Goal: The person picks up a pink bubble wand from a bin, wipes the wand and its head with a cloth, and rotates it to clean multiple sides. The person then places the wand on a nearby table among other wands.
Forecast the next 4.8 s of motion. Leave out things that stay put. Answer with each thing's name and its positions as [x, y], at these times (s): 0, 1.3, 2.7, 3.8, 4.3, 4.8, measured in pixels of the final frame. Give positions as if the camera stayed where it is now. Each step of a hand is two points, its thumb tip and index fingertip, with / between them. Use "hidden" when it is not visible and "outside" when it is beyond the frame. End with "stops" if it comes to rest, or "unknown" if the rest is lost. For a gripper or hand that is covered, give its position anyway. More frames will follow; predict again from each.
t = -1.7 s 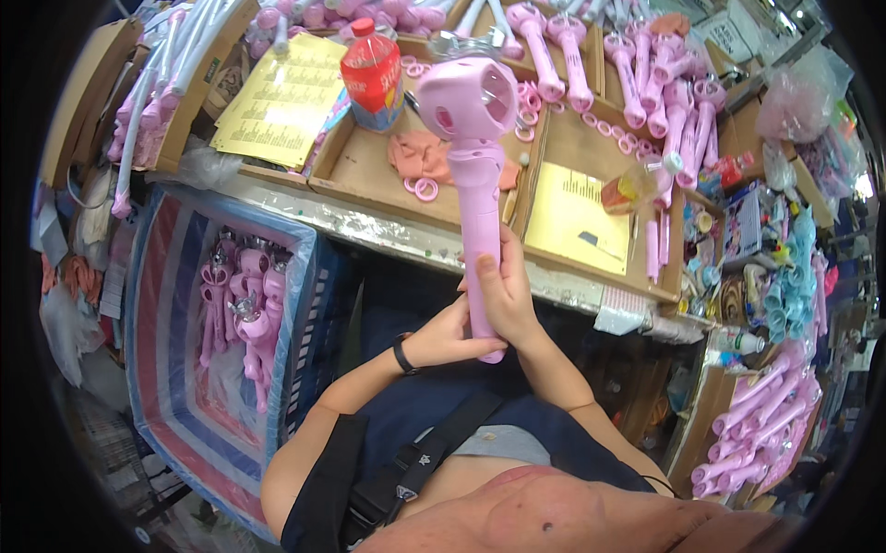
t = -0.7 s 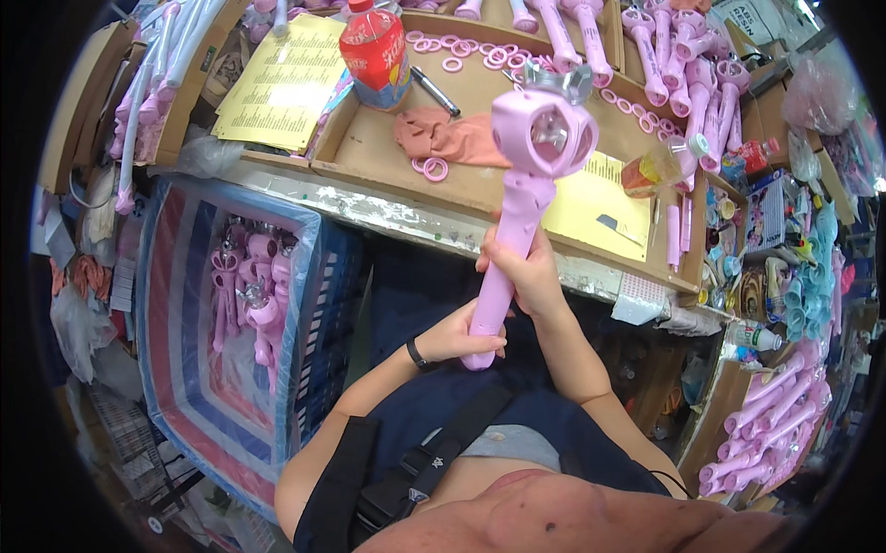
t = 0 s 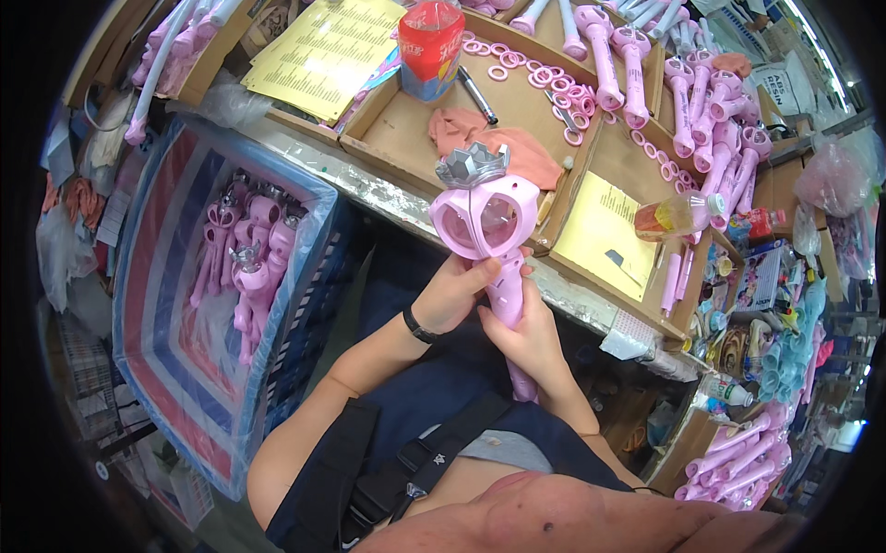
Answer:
pink bubble wand with silver crown: [503, 276] [485, 288] [459, 240] [472, 270] [474, 266] [465, 257]
salmon-orange cloth: [498, 147] [498, 147] [528, 185] [587, 219] [577, 228] [526, 236]
left hand: [493, 260]/[516, 239] [446, 313]/[480, 223] [472, 250]/[442, 205] [485, 290]/[486, 224] [447, 216]/[499, 234] [427, 189]/[495, 219]
right hand: [482, 312]/[502, 281] [478, 314]/[502, 277] [532, 190]/[516, 162] [595, 203]/[550, 171] [581, 226]/[568, 183] [509, 243]/[520, 216]

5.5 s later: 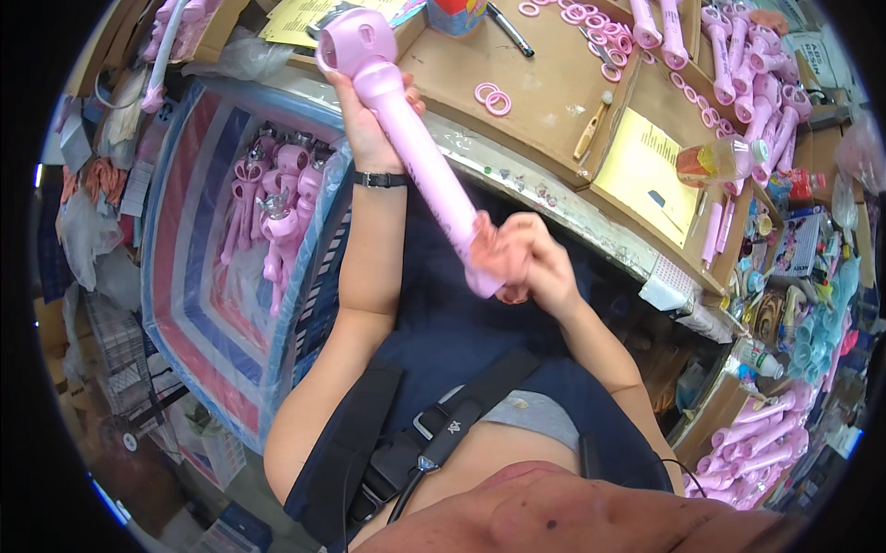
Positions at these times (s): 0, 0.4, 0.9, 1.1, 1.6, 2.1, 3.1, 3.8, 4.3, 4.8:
pink bubble wand with silver crown: [411, 145] [395, 115] [425, 137] [447, 148] [498, 162] [487, 165] [503, 172] [523, 170] [513, 163] [518, 164]
salmon-orange cloth: [496, 254] [502, 263] [559, 100] [566, 95] stops
left hand: [331, 78]/[395, 66] [332, 76]/[346, 48] [387, 103]/[428, 104] [408, 117]/[441, 104] [505, 171]/[509, 136] [434, 132]/[497, 96] [497, 160]/[516, 131] [480, 95]/[455, 56] [483, 90]/[458, 57] [492, 93]/[469, 62]
right hand: [511, 252]/[491, 236] [520, 208]/[473, 192] [562, 121]/[586, 82] [472, 250]/[483, 183] [481, 277]/[485, 243] [493, 293]/[492, 259] [498, 294]/[497, 261] [558, 290]/[520, 274] [504, 261]/[523, 225] [505, 267]/[531, 230]

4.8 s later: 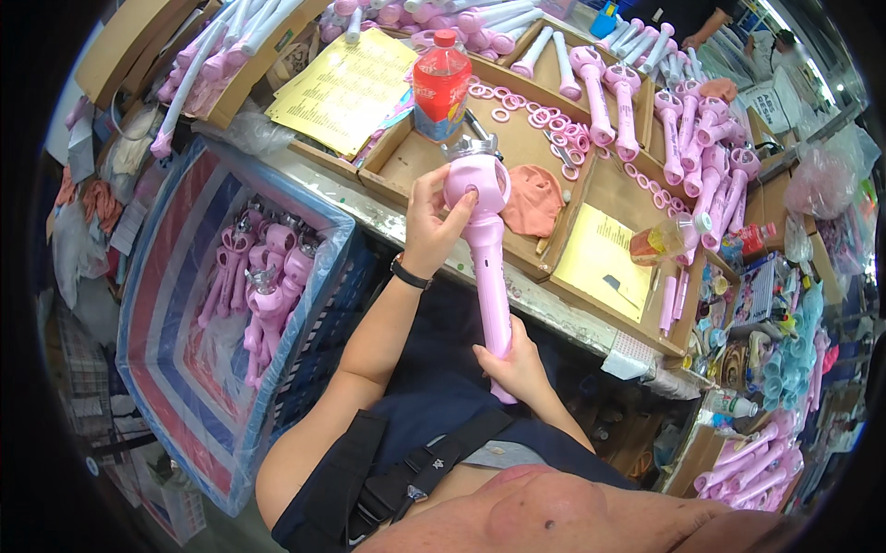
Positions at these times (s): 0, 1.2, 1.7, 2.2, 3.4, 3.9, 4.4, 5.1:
pink bubble wand with silver crown: [487, 260] [429, 253] [432, 264] [432, 258] hidden [454, 260] [470, 261] [465, 262]
clear sticker with black text: hidden hidden hidden hidden [560, 304] [566, 345] [479, 303] [538, 275]
left hand: [466, 198]/[449, 169] [392, 232]/[443, 246] [395, 237]/[446, 245] [396, 233]/[441, 237] unknown
right hand: [477, 351]/[499, 318] [596, 226]/[602, 210] [600, 226]/[604, 217] [606, 239]/[608, 236] [552, 298]/[556, 294] [566, 337]/[589, 361] [494, 306]/[500, 298] [562, 276]/[564, 273]

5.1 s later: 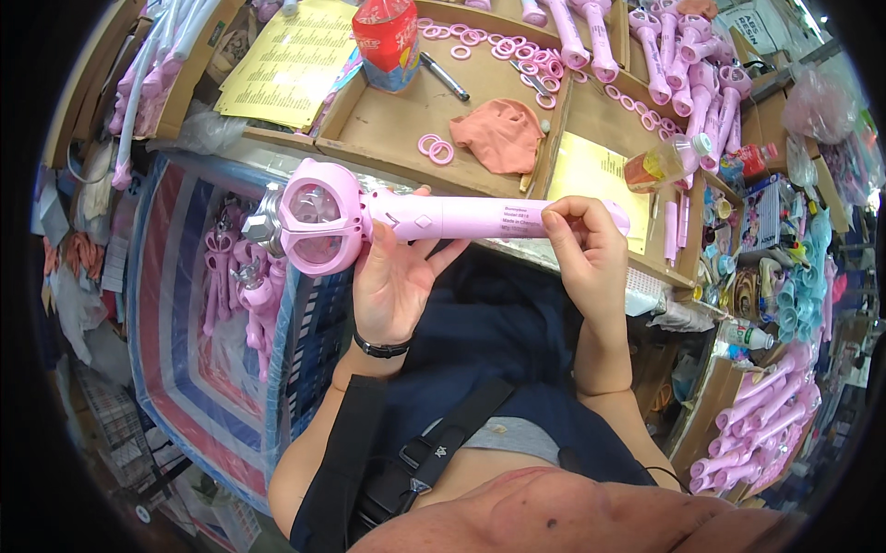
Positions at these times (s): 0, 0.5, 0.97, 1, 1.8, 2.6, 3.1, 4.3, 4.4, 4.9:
pink bubble wand with silver crown: [436, 217] [437, 214] [437, 212] [437, 212] [436, 214] hidden hidden [419, 217] [393, 206] [513, 88]
clear sticker with black text: [521, 218] [520, 216] [519, 216] [518, 216] [516, 216] [515, 217] [516, 218] [504, 221] [484, 225] [502, 180]

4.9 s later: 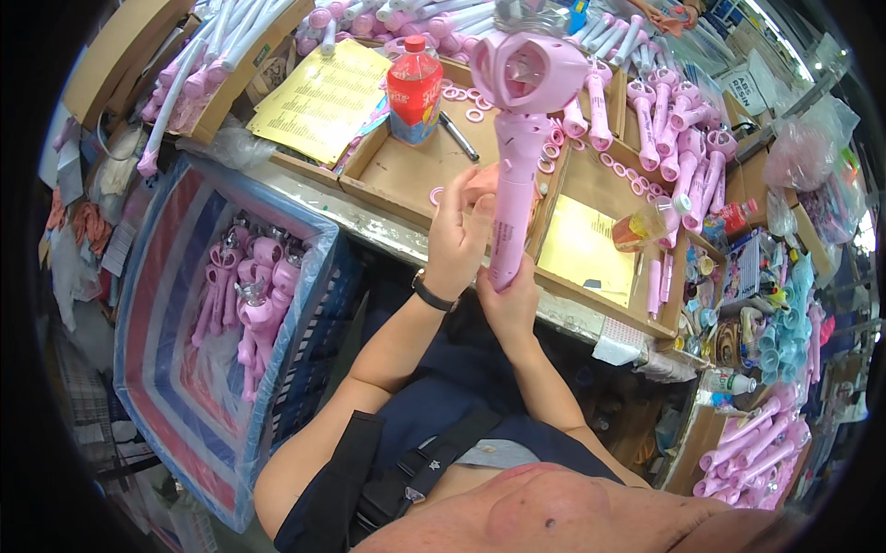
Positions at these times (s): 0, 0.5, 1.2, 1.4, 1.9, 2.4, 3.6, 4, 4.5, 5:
pink bubble wand with silver crown: [519, 152] [468, 196] [463, 205] [449, 220] [463, 221] [461, 230] [628, 102] stops
pink bubble wand with silver crown: [256, 333] [256, 333] [256, 333] [256, 333] [256, 333] [256, 333] [263, 331] [268, 338] [202, 274] [458, 239]
salmon-orange cloth: [483, 184] [483, 184] [483, 184] [483, 184] [483, 184] [483, 184] [483, 184] [483, 184] [507, 153] [562, 158]
clear sticker with black text: [503, 232] [478, 280] hidden hidden hidden hidden hidden hidden hidden hidden
left hand: [486, 196]/[474, 167] [497, 197]/[531, 221] [474, 256]/[489, 244] [445, 254]/[492, 247] [482, 245]/[477, 232] [420, 207]/[467, 199] [277, 365]/[269, 367] [289, 382]/[268, 370] [227, 348]/[216, 332] [456, 297]/[453, 273]
right hand: [481, 268]/[507, 249] [453, 344]/[449, 314] [456, 334]/[464, 300] [463, 367]/[449, 344] [457, 332]/[477, 309] [452, 347]/[470, 320] [631, 126]/[643, 127] [543, 186]/[545, 177] [543, 143]/[543, 141] [580, 125]/[570, 128]

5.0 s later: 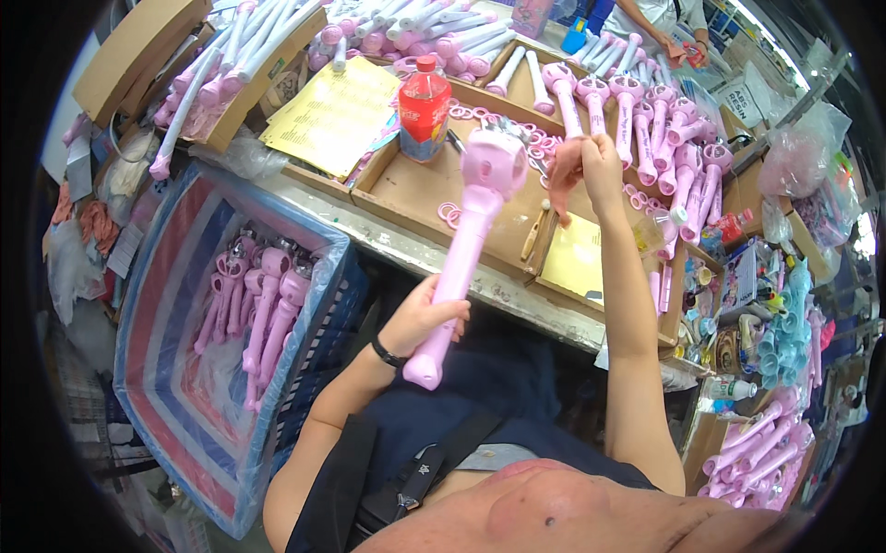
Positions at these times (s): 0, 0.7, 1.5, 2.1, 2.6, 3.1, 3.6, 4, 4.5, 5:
pink bubble wand with silver crown: [467, 249] [487, 255] [597, 301] [616, 291] [619, 248] [554, 189] [455, 216] [455, 223] [469, 219] [429, 228]
salmon-orange cloth: [565, 173] [494, 220] [576, 308] [574, 304] [589, 252] [469, 291] [460, 359] [470, 367] [473, 356] [512, 329]
small bunch of pink plastic rings: [450, 213] [450, 213] [466, 225] [501, 128] hidden hidden hidden hidden hidden hidden
left hand: [464, 305]/[460, 283] [486, 304]/[480, 289] [465, 225]/[464, 209] [500, 132]/[497, 126] [520, 337]/[524, 318] [426, 276]/[458, 266] [420, 189]/[478, 199] [453, 207]/[469, 208] [490, 246]/[480, 213] [396, 209]/[430, 195]
right hand: [580, 143]/[571, 145] [555, 236]/[559, 219] [608, 297]/[591, 257] [603, 292]/[594, 271] [614, 236]/[597, 228] [457, 295]/[463, 278] [450, 356]/[449, 332] [468, 367]/[463, 339] [475, 354]/[467, 334] [513, 325]/[524, 305]

